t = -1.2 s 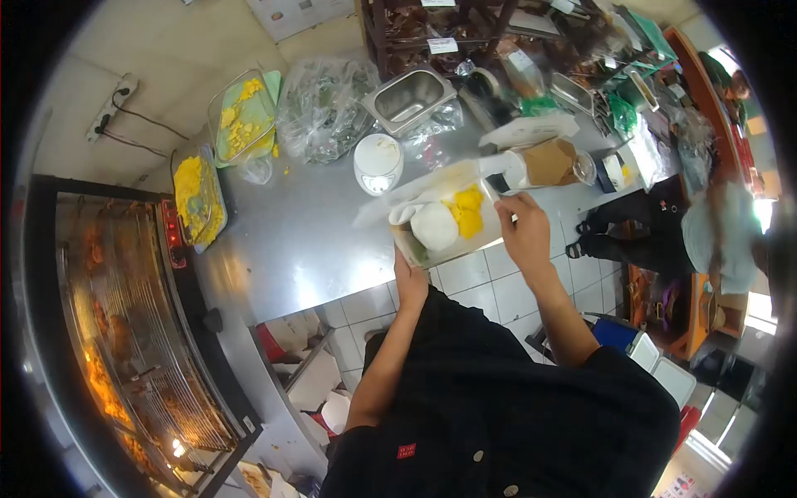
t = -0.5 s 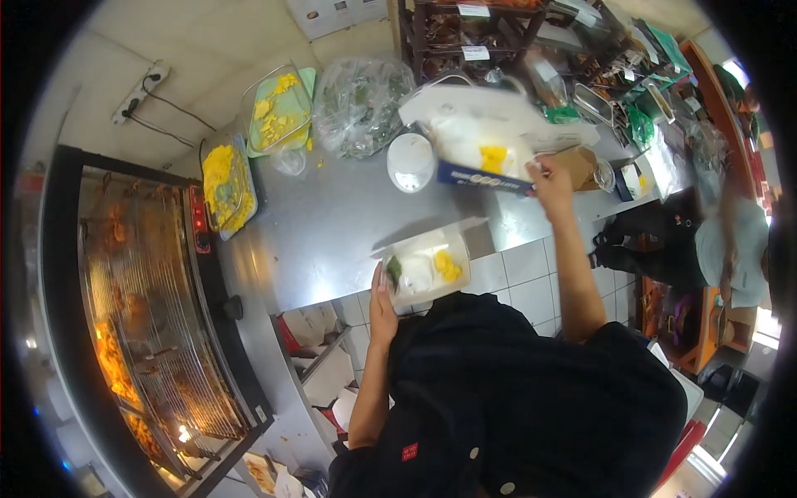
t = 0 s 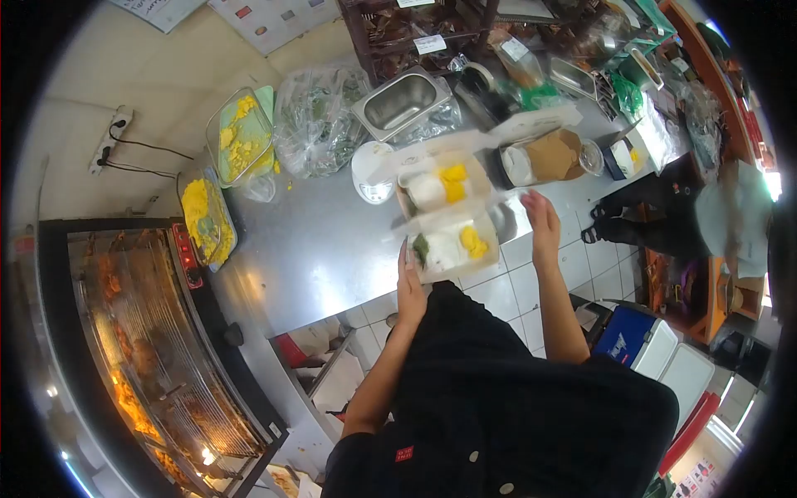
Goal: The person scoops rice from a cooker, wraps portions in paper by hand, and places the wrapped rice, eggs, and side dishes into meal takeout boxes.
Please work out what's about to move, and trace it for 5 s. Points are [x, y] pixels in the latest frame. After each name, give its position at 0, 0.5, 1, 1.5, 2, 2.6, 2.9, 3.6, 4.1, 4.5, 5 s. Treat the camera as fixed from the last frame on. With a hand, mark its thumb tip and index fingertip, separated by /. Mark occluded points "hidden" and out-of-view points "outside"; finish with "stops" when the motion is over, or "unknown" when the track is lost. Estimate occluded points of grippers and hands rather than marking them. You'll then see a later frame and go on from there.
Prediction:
takeout box with rice, egg and dark side dish: hidden hidden [335, 496] [324, 488] [302, 485] [296, 423] [329, 262] [331, 211] stops
takeout box with rice, egg and spoon: hidden hidden outside outside outside [327, 454] [339, 459] [354, 281] hidden hidden hidden
left hand: [411, 263]/[407, 244] [415, 282]/[393, 267] [367, 484]/[367, 482] outside [324, 482]/[327, 475] [324, 486]/[323, 480] [325, 492]/[324, 488] [318, 301]/[300, 293] [379, 479]/[381, 474] outside outside
right hand: [535, 201]/[524, 195] [493, 257]/[488, 258] [316, 479]/[318, 470] [313, 476]/[312, 473] [292, 472]/[290, 470] [310, 402]/[304, 394] [367, 246]/[368, 236] [419, 303]/[416, 295] [326, 488]/[329, 483] outside outside

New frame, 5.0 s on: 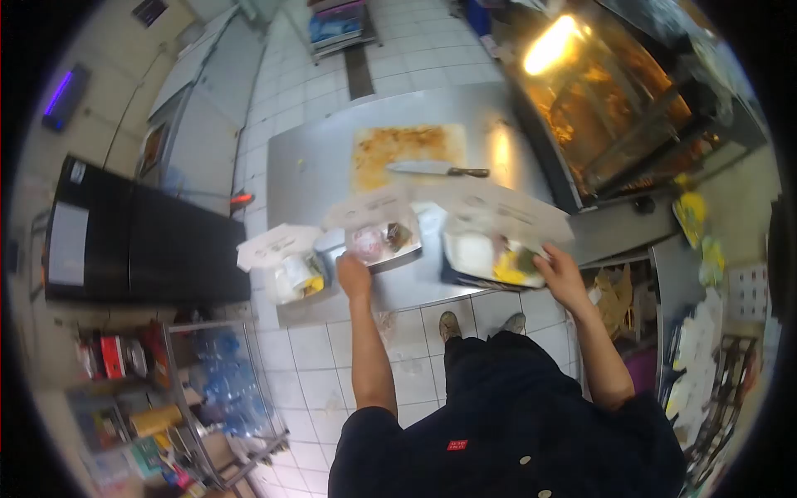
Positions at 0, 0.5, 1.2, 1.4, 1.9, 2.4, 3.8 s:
takeout box with rice, egg and leaf packet: [494, 258] [678, 304] [704, 277] [716, 275] hidden hidden hidden
takeout box with pink-lidded cup: [381, 240] [461, 279] [671, 287] [678, 289] hidden hidden hidden
left hand: [353, 255]/[353, 257] [433, 276]/[419, 274] [669, 260]/[661, 261] [675, 268]/[668, 268] [559, 295]/[554, 291] [275, 304]/[263, 303] [601, 249]/[588, 245]
right hand: [539, 260]/[540, 251] [680, 335]/[679, 333] [704, 291]/[701, 295] [724, 315]/[719, 312] [636, 307]/[628, 308] [444, 332]/[436, 323] [597, 333]/[593, 333]

